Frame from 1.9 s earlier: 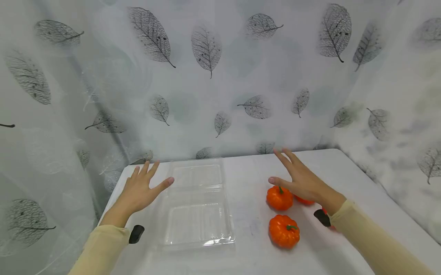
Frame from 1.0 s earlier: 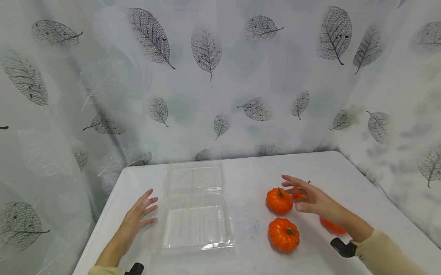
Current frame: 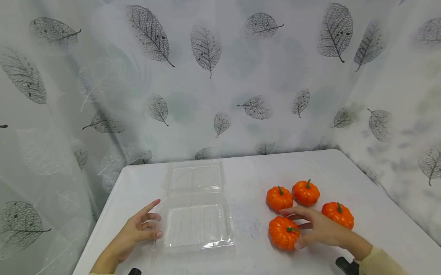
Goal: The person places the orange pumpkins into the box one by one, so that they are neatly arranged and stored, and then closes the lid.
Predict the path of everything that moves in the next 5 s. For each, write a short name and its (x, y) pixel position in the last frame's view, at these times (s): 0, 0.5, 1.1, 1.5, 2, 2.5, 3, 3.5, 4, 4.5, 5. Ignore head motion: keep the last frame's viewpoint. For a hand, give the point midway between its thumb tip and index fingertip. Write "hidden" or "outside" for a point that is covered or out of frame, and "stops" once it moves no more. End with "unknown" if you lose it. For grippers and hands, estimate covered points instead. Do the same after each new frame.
small orange pumpkin: (284, 233) (284, 233) (278, 234) (268, 235) (253, 226) (233, 222) (213, 209) (191, 193) (185, 205) (185, 212) (187, 218)
right hand: (289, 226) (287, 229) (281, 232) (271, 232) (258, 223) (238, 219) (219, 207) (198, 195) (193, 204) (192, 212) (193, 217)

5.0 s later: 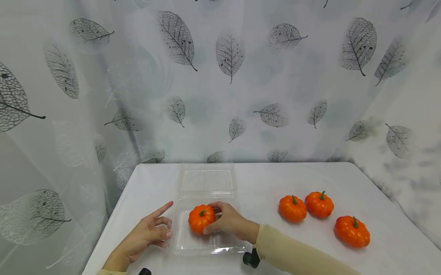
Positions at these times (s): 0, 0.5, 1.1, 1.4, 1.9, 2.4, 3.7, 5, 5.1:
small orange pumpkin: (202, 219) (201, 219) (202, 220) (202, 220) (202, 222) (193, 217) stops
right hand: (207, 219) (207, 219) (215, 213) (217, 216) (213, 223) (205, 218) (231, 205) (291, 188) (292, 189)

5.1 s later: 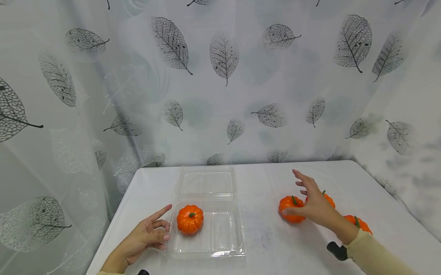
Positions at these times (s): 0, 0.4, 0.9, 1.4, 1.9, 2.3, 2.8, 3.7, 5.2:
small orange pumpkin: (292, 209) (292, 209) (292, 209) (292, 209) (292, 210) (292, 210) (291, 210) (278, 213) (244, 218)
right hand: (290, 189) (292, 195) (293, 202) (293, 209) (293, 210) (293, 210) (293, 211) (283, 214) (252, 219)

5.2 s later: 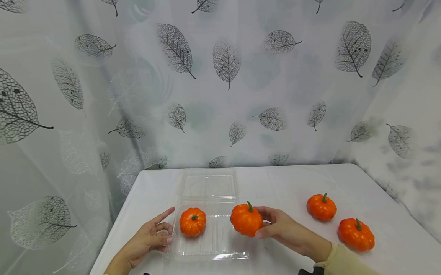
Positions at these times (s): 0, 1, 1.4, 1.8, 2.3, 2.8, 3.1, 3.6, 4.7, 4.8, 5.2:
small orange pumpkin: (247, 219) (232, 212) (231, 211) (230, 210) (227, 216) (224, 218) (223, 219) stops
right hand: (254, 221) (239, 213) (238, 211) (237, 211) (233, 216) stops

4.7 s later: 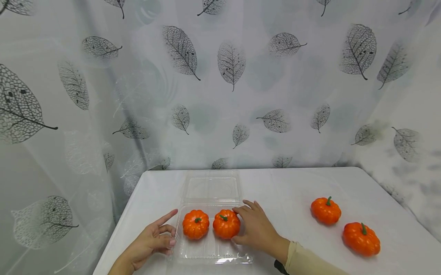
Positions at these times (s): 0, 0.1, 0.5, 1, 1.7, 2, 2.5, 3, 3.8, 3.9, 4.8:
small orange pumpkin: (326, 211) (326, 211) (326, 211) (326, 211) (326, 211) (326, 211) (326, 211) (326, 211) (323, 209) (323, 209) (310, 206)
right hand: (234, 224) (234, 223) (235, 221) (235, 220) (240, 212) (250, 204) (284, 190) (319, 188) (327, 197) (328, 197) (314, 202)

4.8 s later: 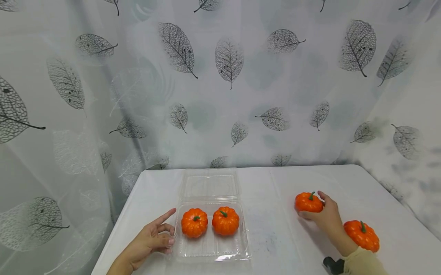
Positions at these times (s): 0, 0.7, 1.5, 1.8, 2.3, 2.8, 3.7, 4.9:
small orange pumpkin: (309, 205) (305, 204) (295, 204) (287, 204) (268, 209) (253, 222) (224, 222) (203, 239)
right hand: (313, 201) (310, 203) (300, 203) (293, 203) (274, 208) (259, 219) (233, 218) (211, 235)

